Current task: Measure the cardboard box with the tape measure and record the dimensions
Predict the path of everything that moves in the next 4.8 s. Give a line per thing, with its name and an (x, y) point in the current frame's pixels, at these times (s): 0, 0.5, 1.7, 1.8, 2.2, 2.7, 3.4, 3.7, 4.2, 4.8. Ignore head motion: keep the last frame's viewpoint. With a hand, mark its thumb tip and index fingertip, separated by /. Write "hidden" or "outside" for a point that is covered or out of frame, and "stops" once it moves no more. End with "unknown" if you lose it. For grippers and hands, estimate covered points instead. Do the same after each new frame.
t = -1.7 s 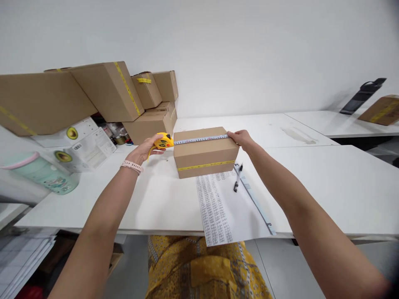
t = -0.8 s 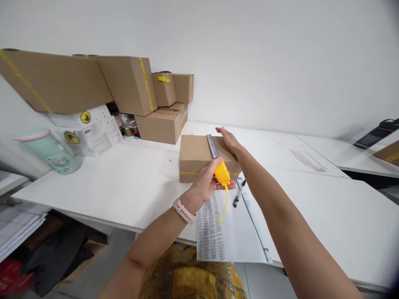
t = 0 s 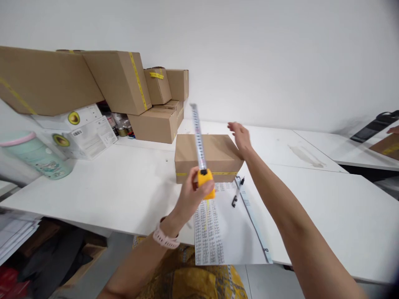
yellow tape measure: (206, 184) (172, 164) (216, 204) (215, 205) (212, 206) (203, 237) (213, 241) (212, 238) (194, 154) (191, 154)
cardboard box with yellow tape stripe: (208, 157) (212, 155) (211, 147) (211, 149) (210, 148) (203, 160) stops
black and clear pen: (238, 192) (238, 192) (238, 192) (238, 192) (238, 192) (238, 192) (238, 192) (238, 192) (243, 194) (275, 186)
left hand: (213, 178)/(205, 172) (179, 160)/(175, 155) (225, 205)/(218, 195) (225, 206)/(218, 194) (220, 212)/(214, 196) (211, 254)/(206, 220) (216, 271)/(210, 220) (218, 262)/(201, 210) (197, 162)/(198, 147) (231, 230)/(234, 206)
right hand: (236, 123)/(228, 127) (245, 136)/(241, 135) (231, 132)/(219, 127) (231, 133)/(219, 127) (231, 133)/(221, 128) (222, 168)/(220, 159) (269, 172)/(257, 170) (229, 216)/(224, 212) (238, 185)/(240, 183) (270, 175)/(264, 184)

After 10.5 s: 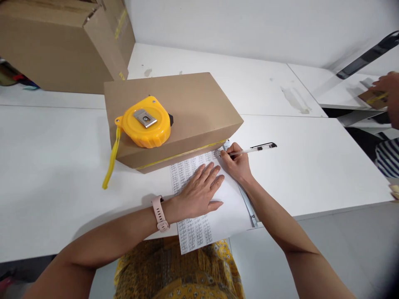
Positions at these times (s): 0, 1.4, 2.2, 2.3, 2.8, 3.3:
yellow tape measure: (147, 123) (147, 123) (193, 161) (194, 161) (105, 128) (48, 121)
black and clear pen: (249, 150) (223, 170) stops
left hand: (223, 203)/(222, 177) (216, 186)/(221, 182) (218, 204)/(201, 150) (216, 203)/(199, 150) (61, 145)/(75, 111) unknown
right hand: (222, 151)/(229, 157) (242, 149)/(233, 136) (263, 159)/(225, 169) (260, 161)/(224, 176) (263, 65)/(255, 103) (216, 77)/(223, 94)

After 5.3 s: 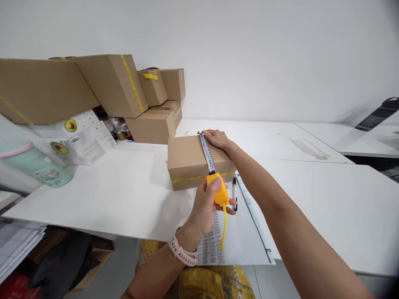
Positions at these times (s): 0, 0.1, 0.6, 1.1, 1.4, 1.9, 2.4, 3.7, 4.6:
yellow tape measure: (218, 189) (220, 193) (220, 191) (214, 199) (164, 197) (161, 156) (196, 204) (204, 229) (219, 267)
cardboard box with yellow tape stripe: (199, 161) (199, 161) (199, 161) (199, 161) (199, 161) (203, 149) (204, 145) (203, 150) (201, 170)
left hand: (223, 177)/(222, 182) (224, 180)/(224, 185) (224, 179)/(226, 184) (220, 195)/(214, 190) (172, 195)/(162, 186) (166, 152)/(163, 150) (200, 204)/(202, 191) (213, 246)/(206, 208) outside/(211, 229)

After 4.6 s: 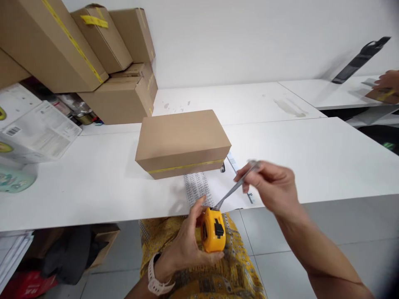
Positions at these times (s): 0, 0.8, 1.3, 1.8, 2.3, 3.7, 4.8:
yellow tape measure: (213, 230) (174, 136) (179, 112) stops
cardboard box with yellow tape stripe: (183, 143) (184, 141) (181, 123) (178, 124) stops
black and clear pen: (223, 167) (223, 167) (231, 150) (244, 118) (228, 126) stops
left hand: (219, 255)/(204, 198) (192, 150)/(182, 121) (192, 128)/(182, 101) (220, 189)/(223, 167) (223, 189)/(223, 166) unknown
right hand: (245, 172)/(246, 180) (222, 152)/(221, 147) (226, 152)/(220, 148) (241, 135)/(241, 133) (220, 143)/(225, 150) (221, 145)/(229, 149) (222, 145)/(230, 149)

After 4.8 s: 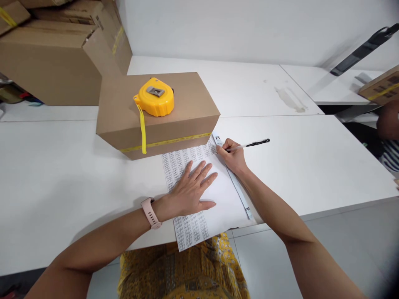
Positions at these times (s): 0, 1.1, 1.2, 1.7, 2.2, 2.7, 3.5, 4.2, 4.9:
right hand: (217, 147)/(226, 152) (218, 147)/(224, 147) (220, 145)/(225, 148) (218, 148)/(223, 151) (218, 149)/(223, 151) (218, 149)/(223, 151) (219, 149)/(224, 150) (220, 148)/(225, 150) (230, 140)/(225, 138)

